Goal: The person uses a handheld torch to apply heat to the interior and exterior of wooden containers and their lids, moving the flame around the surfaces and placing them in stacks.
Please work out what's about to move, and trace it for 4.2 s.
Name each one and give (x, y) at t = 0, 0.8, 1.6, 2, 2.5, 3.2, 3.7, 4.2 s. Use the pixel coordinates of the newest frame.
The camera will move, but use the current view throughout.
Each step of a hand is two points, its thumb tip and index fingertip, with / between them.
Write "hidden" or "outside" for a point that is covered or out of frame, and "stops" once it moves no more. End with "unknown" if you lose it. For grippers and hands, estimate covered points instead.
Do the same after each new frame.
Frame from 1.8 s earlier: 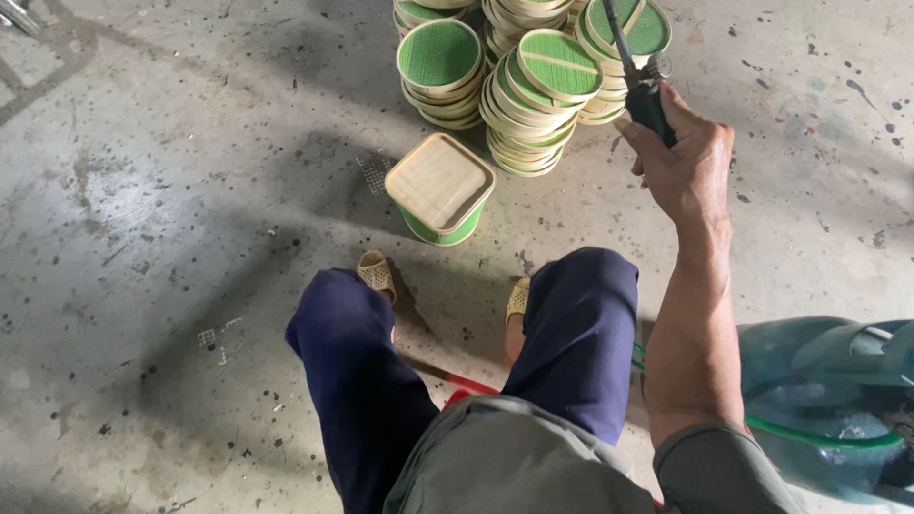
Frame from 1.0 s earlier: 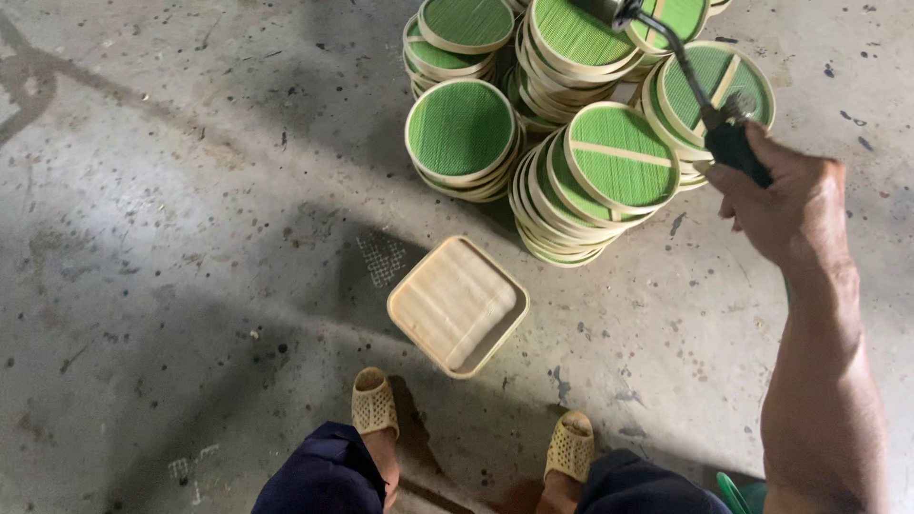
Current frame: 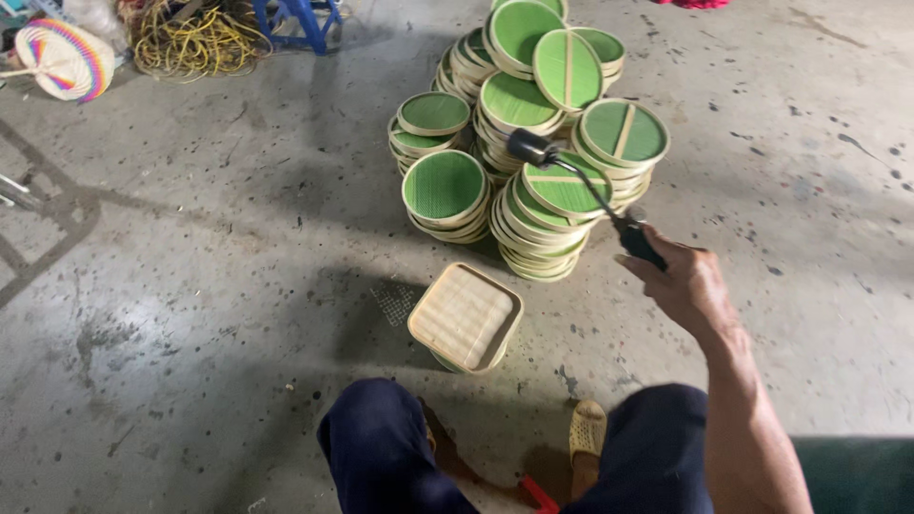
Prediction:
gas torch with black handle: (603, 203) (646, 247) (649, 131) (663, 151) (683, 181) (688, 192) (682, 192) (680, 193)
right hand: (623, 264)/(638, 226) (671, 320)/(688, 276) (708, 259)/(714, 266) (703, 241)/(708, 237) (680, 236)/(711, 205) (689, 241)/(715, 215) stops

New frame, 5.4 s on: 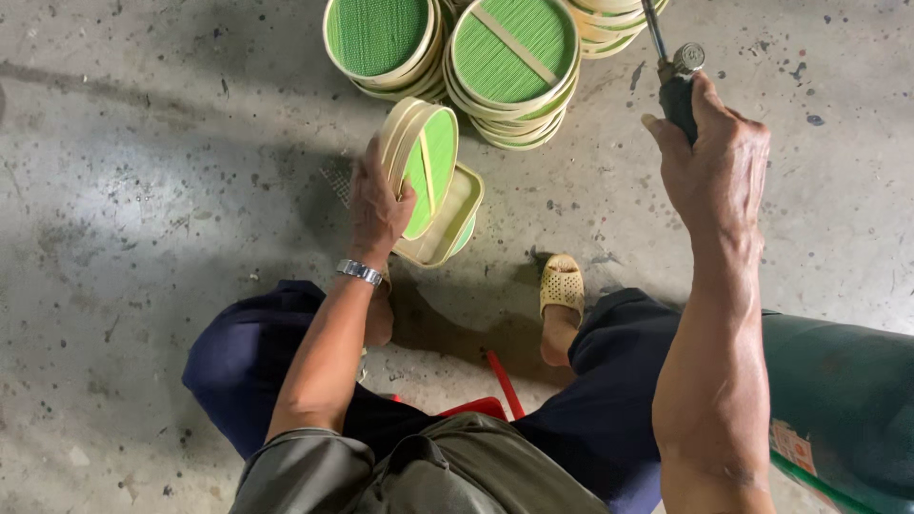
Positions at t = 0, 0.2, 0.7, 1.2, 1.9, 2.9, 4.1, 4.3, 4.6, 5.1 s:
gas torch with black handle: (660, 43) (641, 49) (602, 122) (564, 208) (538, 224) (482, 202) (517, 141) (484, 127) (412, 155) (501, 202)
round green woven bamboo tray: (428, 170) (415, 180) (411, 210) (406, 198) stops
round green woven bamboo tray: (413, 164) (401, 173) (417, 214) hidden hidden hidden hidden hidden hidden hidden
round green woven bamboo tray: (398, 157) (385, 168) (417, 223) hidden hidden hidden hidden hidden hidden hidden
left hand: (403, 179)/(375, 130) (387, 182)/(346, 145) (371, 223)/(362, 209) (326, 188)/(308, 171) (244, 151)/(227, 129) (199, 142)/(185, 131) (213, 168)/(188, 152) (221, 168)/(191, 155) (215, 172)/(183, 159) (223, 168)/(202, 163)
right hand: (652, 124)/(697, 78) (638, 132)/(678, 85) (624, 187)/(644, 141) (598, 240)/(600, 244) (577, 259)/(586, 241) (522, 231)/(530, 206) (547, 174)/(565, 154) (515, 155)/(532, 140) (454, 178)/(458, 156) (539, 233)/(550, 211)

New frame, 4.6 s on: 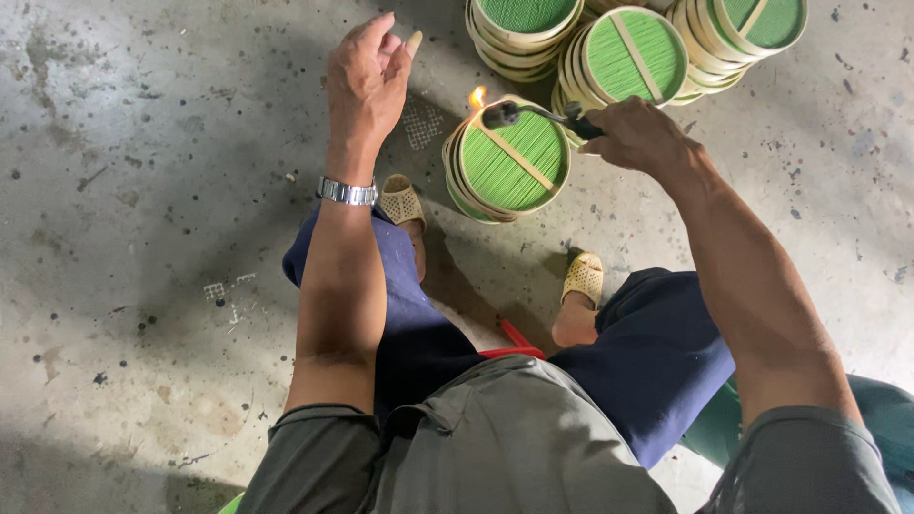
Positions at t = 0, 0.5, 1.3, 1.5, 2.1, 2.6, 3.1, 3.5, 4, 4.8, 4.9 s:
gas torch with black handle: (554, 117) (619, 187) (631, 196) (673, 152) (661, 214) (692, 204) (707, 199) (654, 229) (621, 171) (579, 223) (607, 217)
round green woven bamboo tray: (514, 157) (514, 157) (514, 157) (514, 157) (534, 150) (606, 124) (588, 127) (535, 145) (527, 161) stops
left hand: (409, 41)/(389, 13) (425, 42)/(409, 26) (471, 277)/(471, 279) (483, 234)/(487, 232) (482, 205)/(483, 207) (507, 140)/(511, 137) (438, 130)/(447, 122) (432, 169)/(440, 159) (429, 216)/(436, 218) (375, 186)/(385, 194) (395, 188)/(399, 194)
right hand: (585, 151)/(592, 135) (649, 222)/(658, 209) (657, 232)/(664, 215) (685, 203)/(699, 189) (690, 251)/(693, 230) (722, 254)/(725, 225) (734, 255)/(736, 226) (685, 266)/(683, 243) (637, 209)/(649, 195) (613, 262)/(620, 239) (630, 264)/(640, 237)

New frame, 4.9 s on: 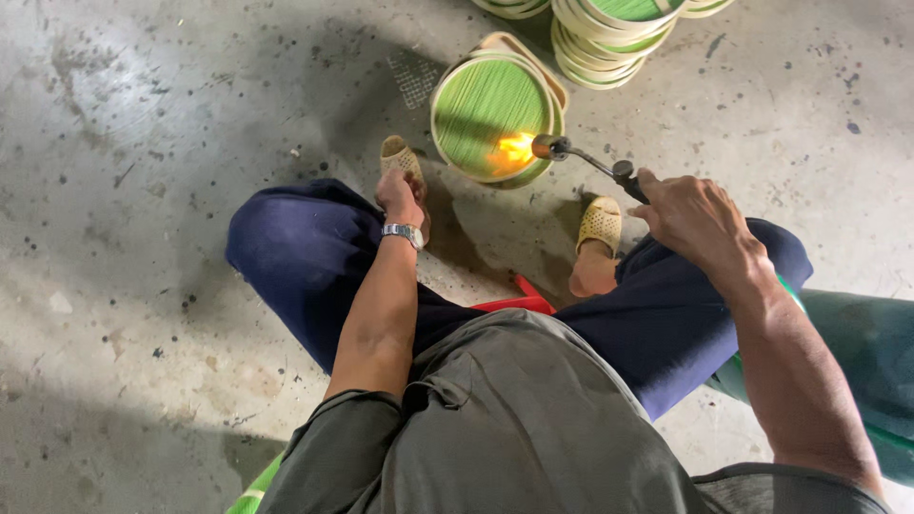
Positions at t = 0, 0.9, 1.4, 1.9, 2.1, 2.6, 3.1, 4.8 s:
gas torch with black handle: (601, 167) (663, 165) (664, 167) (655, 160) (655, 149) (662, 146) (618, 110) hidden
round green woven bamboo tray: (491, 117) (508, 127) (508, 150) (480, 159) (483, 158) (495, 165) (480, 160) (316, 355)
left hand: (392, 169)/(397, 175) (439, 169)/(441, 173) (423, 158)/(420, 167) (415, 181)/(405, 175) (444, 198)/(439, 193) (454, 195)/(439, 196) (444, 196)/(445, 196) (331, 352)/(324, 355)
right hand: (631, 214)/(640, 183) (697, 208)/(692, 190) (704, 200)/(694, 197) (694, 192)/(685, 190) (694, 183)/(686, 187) (701, 179)/(692, 179) (652, 138)/(653, 138) unknown

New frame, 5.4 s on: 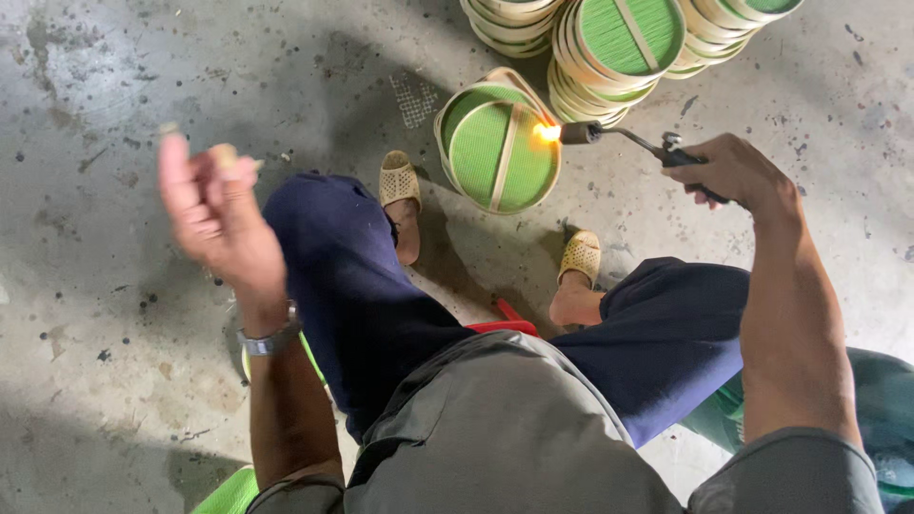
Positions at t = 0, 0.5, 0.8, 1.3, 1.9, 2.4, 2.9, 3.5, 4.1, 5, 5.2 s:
gas torch with black handle: (646, 144) (566, 122) (555, 177) (637, 188) (662, 203) (660, 205) (664, 199) (653, 203) (649, 209) (660, 194) (654, 194)
left hand: (234, 172)/(174, 148) (463, 201)/(448, 183) (437, 190)/(423, 178) (470, 195)/(469, 210) (455, 188)/(457, 195) (467, 193)/(460, 193) (463, 190)/(447, 177) (462, 194)/(452, 176) (465, 190)/(452, 180) (440, 186)/(430, 185) (454, 197)/(451, 188)
right hand: (672, 176)/(671, 174) (597, 155)/(603, 151) (596, 202)/(593, 181) (663, 217)/(675, 205) (701, 233)/(695, 240) (692, 231)/(685, 235) (693, 228)/(684, 230) (689, 232)/(676, 228) (687, 233)/(676, 230) (688, 227)/(680, 225) (682, 233)/(673, 230)

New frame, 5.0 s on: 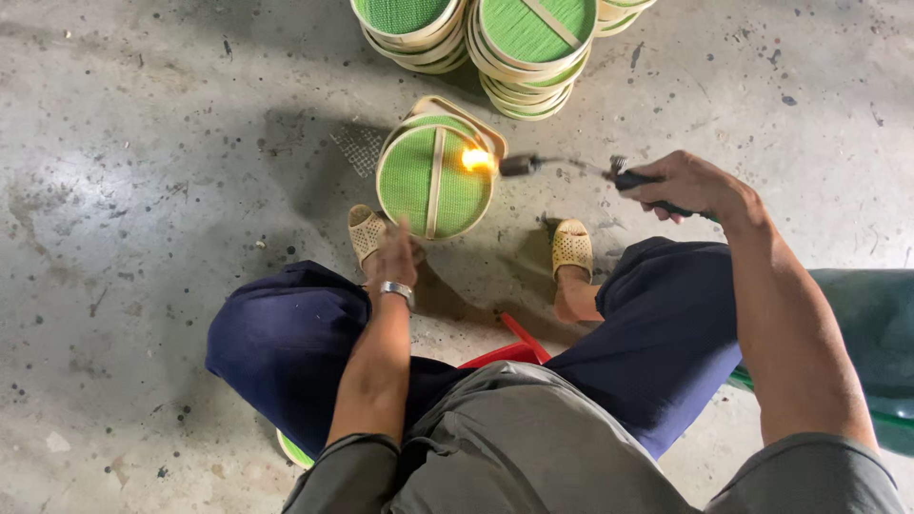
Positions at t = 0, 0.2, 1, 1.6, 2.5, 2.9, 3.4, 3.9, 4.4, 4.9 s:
gas torch with black handle: (591, 168) (585, 171) (586, 165) (619, 119) (521, 118) (431, 149) (493, 210) (469, 129) (539, 110) (503, 112)
round green woven bamboo tray: (436, 181) (435, 186) (440, 206) (410, 150) (407, 187) (407, 187) (407, 187) (430, 172) (406, 161) (64, 197)
left hand: (393, 219)/(384, 220) (407, 227)/(402, 218) (405, 236)/(398, 240) (426, 193)/(427, 183) (283, 182)/(258, 168) (284, 164)/(260, 152) (283, 165)/(268, 161) (412, 217)/(409, 228) (386, 194)/(387, 195) (90, 258)/(84, 257)
right hand: (628, 195)/(623, 191) (623, 203)/(617, 200) (619, 188)/(612, 184) (656, 164)/(652, 154) (555, 146)/(565, 137) (473, 167)/(467, 142) (541, 227)/(535, 207) (511, 165)/(519, 145) (569, 158)/(580, 133) (534, 145)/(547, 127)

